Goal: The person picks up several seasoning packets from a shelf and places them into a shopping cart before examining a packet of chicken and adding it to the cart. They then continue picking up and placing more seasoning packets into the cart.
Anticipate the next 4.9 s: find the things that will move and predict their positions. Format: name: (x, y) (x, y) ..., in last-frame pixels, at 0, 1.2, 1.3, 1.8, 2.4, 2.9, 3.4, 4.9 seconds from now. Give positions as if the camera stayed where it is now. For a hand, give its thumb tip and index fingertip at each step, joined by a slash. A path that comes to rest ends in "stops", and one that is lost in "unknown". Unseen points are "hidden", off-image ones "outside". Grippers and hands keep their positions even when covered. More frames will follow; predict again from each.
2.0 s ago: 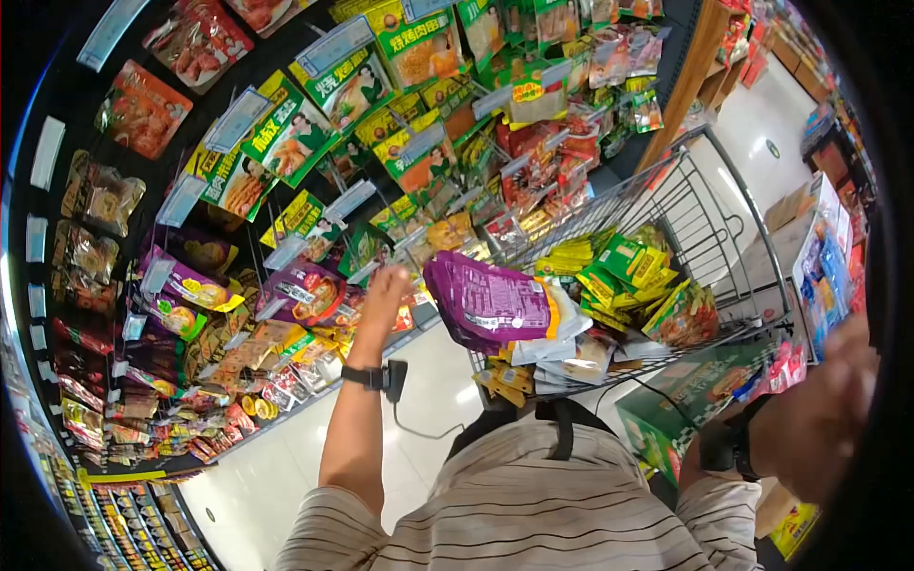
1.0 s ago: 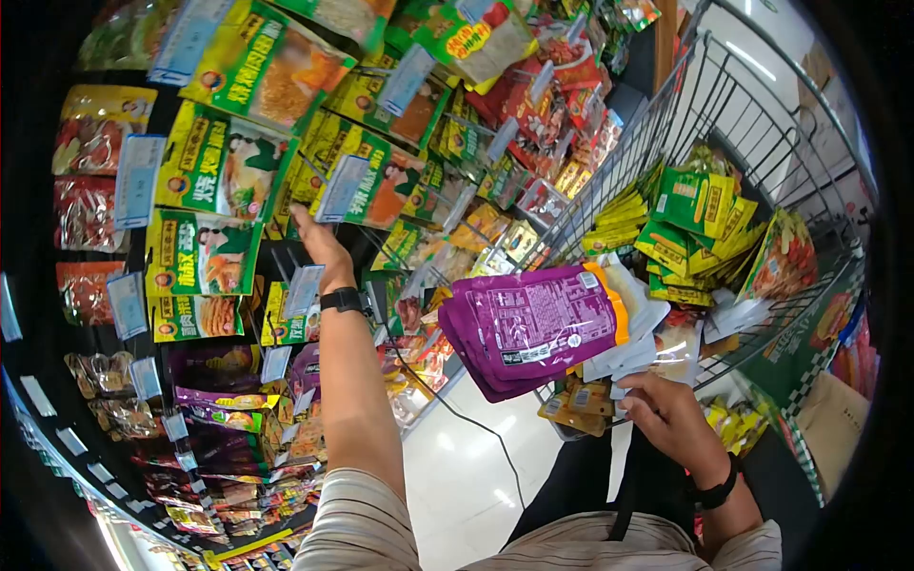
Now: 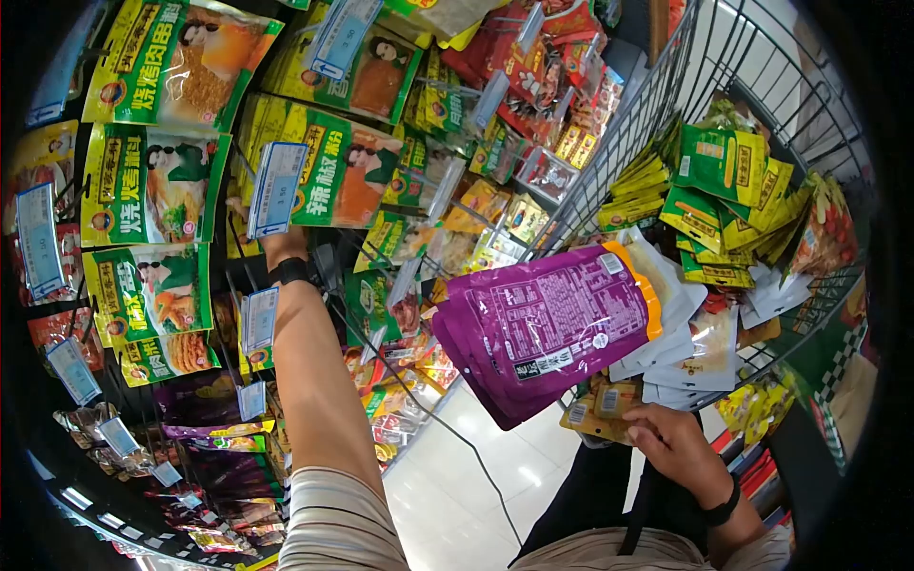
stack of green-yellow chili powder packets: (326, 167) (330, 170) (330, 170) (330, 171) (329, 169) (303, 179) (280, 180) (313, 210)
left hand: (293, 210)/(285, 199) (276, 205)/(279, 197) (275, 205)/(280, 196) (260, 185)/(268, 175) (255, 183)/(266, 171) (249, 187)/(263, 167) (235, 192)/(239, 170) (284, 200)/(284, 193)
right hand: (636, 432)/(634, 420) (595, 429)/(595, 414) (592, 427)/(590, 413) (595, 428)/(593, 414) (595, 431)/(595, 416) (439, 314)/(436, 271) (337, 219)/(348, 165) (325, 212)/(331, 174)

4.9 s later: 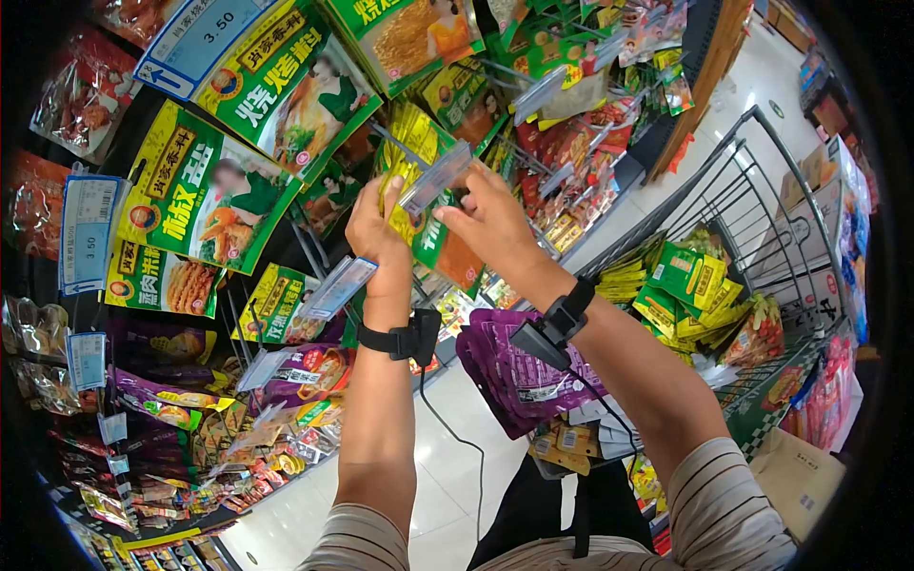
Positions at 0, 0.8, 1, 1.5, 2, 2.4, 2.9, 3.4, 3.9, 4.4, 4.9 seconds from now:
stack of green-yellow chili powder packets: (433, 207) (445, 228) (450, 236) (457, 223) (549, 241) (663, 312) (675, 359) (670, 345) (676, 312) (678, 268) (676, 254)
left hand: (391, 185)/(389, 178) (412, 224)/(412, 196) (419, 228)/(421, 205) (452, 242)/(446, 234) (570, 274)/(571, 259) (706, 339)/(713, 320) (719, 409)/(728, 395) (725, 402)/(733, 388) (739, 399)/(738, 367) (665, 426)/(657, 407) (659, 424)/(654, 417)
right hand: (442, 214)/(455, 186) (454, 229)/(471, 186) (457, 238)/(477, 196) (475, 267)/(489, 233) (588, 291)/(595, 274) (765, 320)/(726, 334) (737, 376)/(717, 375) (723, 370)/(711, 366) (727, 340)/(714, 329) (724, 268)/(709, 258) (706, 239)/(693, 225)

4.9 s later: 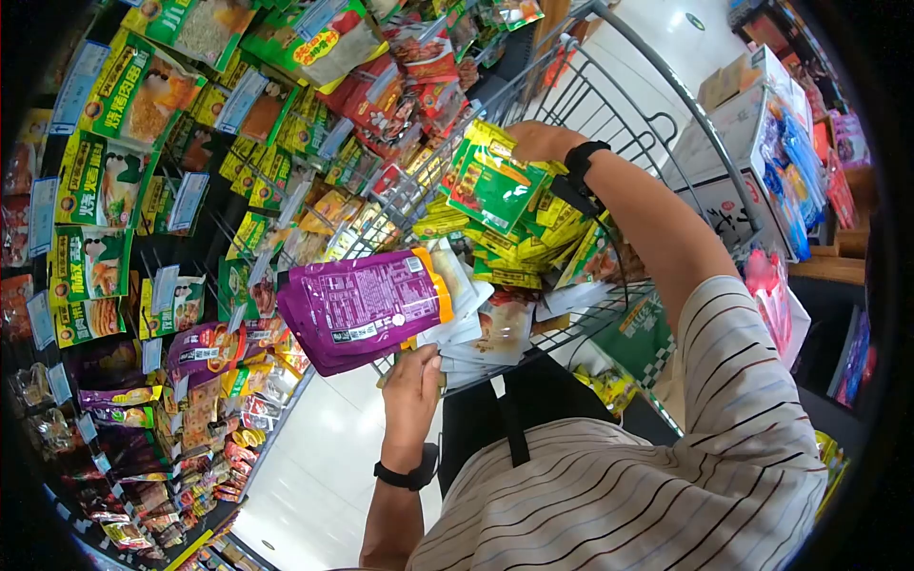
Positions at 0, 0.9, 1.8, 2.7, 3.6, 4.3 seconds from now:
left hand: (436, 361)/(433, 353) (444, 361)/(440, 352) (235, 305)/(235, 294) (259, 370)/(262, 362) (273, 368)/(276, 361) (284, 368)/(285, 363)
right hand: (516, 155)/(505, 142) (542, 133)/(552, 103) (404, 170)/(401, 147) (205, 181)/(209, 178) (199, 146)/(206, 143) (202, 146)/(215, 142)

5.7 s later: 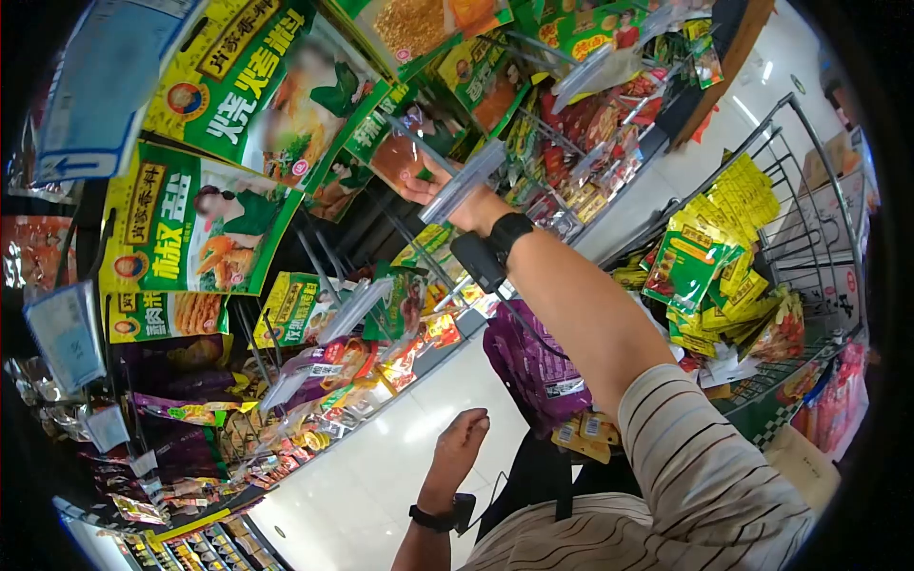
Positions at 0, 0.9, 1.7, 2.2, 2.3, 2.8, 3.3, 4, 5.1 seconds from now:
single green-yellow seasoning packet: (337, 186) (337, 186) (334, 202) (328, 224) (334, 222) (328, 236) (350, 229) stops
left hand: (484, 423)/(482, 412) (506, 439)/(503, 427) (460, 436)/(459, 426) (470, 440)/(467, 429) (475, 441)/(472, 431) (502, 448)/(499, 436) (518, 447)/(514, 436) (495, 413)/(493, 396) (485, 167)/(455, 162)
right hand: (426, 154)/(416, 155) (462, 219)/(454, 224) (334, 173)/(345, 146) (344, 189)/(339, 177) (345, 196)/(342, 181) (386, 224)/(380, 219) (443, 233)/(428, 210) (639, 316)/(620, 311) (661, 373)/(649, 369)

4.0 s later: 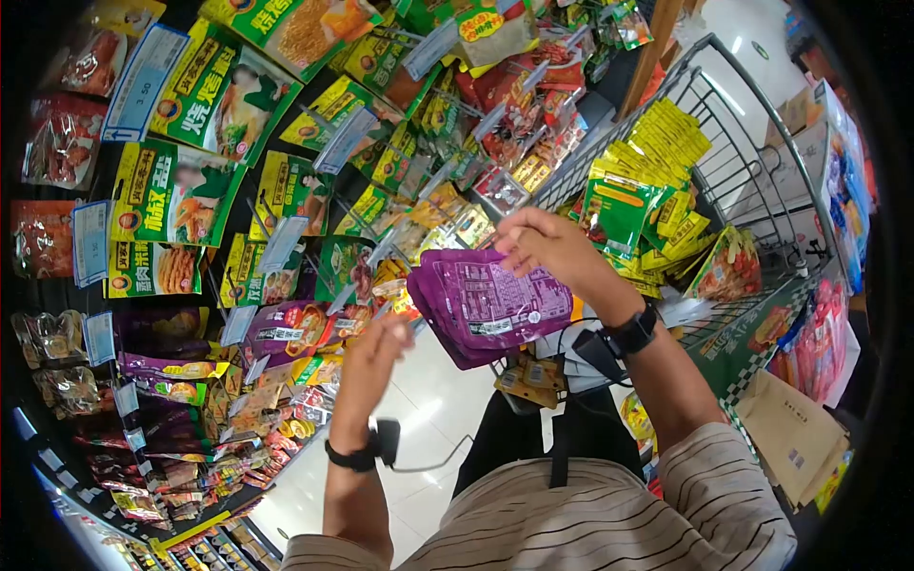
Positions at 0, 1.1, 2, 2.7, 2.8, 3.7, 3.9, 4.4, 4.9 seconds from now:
left hand: (400, 330)/(404, 321) (391, 136)/(374, 138) (374, 142)/(359, 139) (353, 147)/(349, 150) (353, 144)/(353, 146) (346, 147)/(341, 147) (344, 147)/(340, 146) (343, 147)/(337, 146) (357, 162)/(356, 163)
right hand: (517, 231)/(504, 232) (564, 292)/(554, 292) (546, 293)/(537, 294) (547, 288)/(537, 287) (546, 287)/(537, 288) (552, 291)/(543, 292) (551, 294)/(543, 295) (551, 296)/(542, 298) (549, 304)/(542, 306)

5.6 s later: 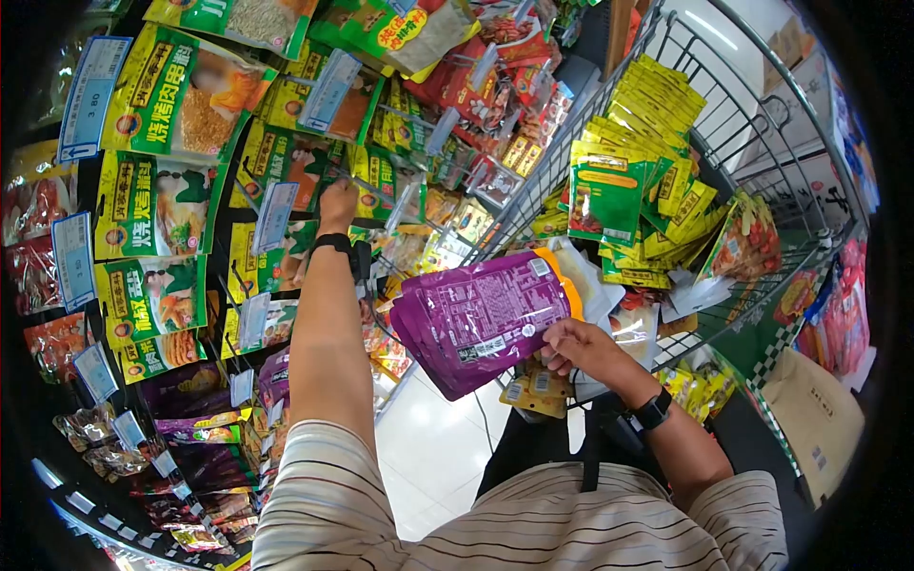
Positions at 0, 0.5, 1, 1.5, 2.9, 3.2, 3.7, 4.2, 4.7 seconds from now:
small bunch of green-yellow pale spice packets: (388, 188) (406, 220) (423, 232) (426, 242) (534, 220) (568, 274) (541, 262) stops
left hand: (356, 186)/(352, 184) (370, 202)/(368, 201) (384, 218)/(384, 215) (393, 243)/(389, 236) (459, 235)/(474, 218) (502, 284)/(519, 278) (479, 278)/(488, 273) (343, 168)/(343, 157) (328, 161)/(322, 168)
right hand: (556, 340)/(548, 342) (555, 348)/(550, 350) (556, 354)/(550, 358) (557, 362)/(552, 366) (573, 372)/(565, 373) (577, 370)/(569, 370) (581, 370)/(574, 371) (591, 361)/(582, 364) (577, 356)/(568, 359)

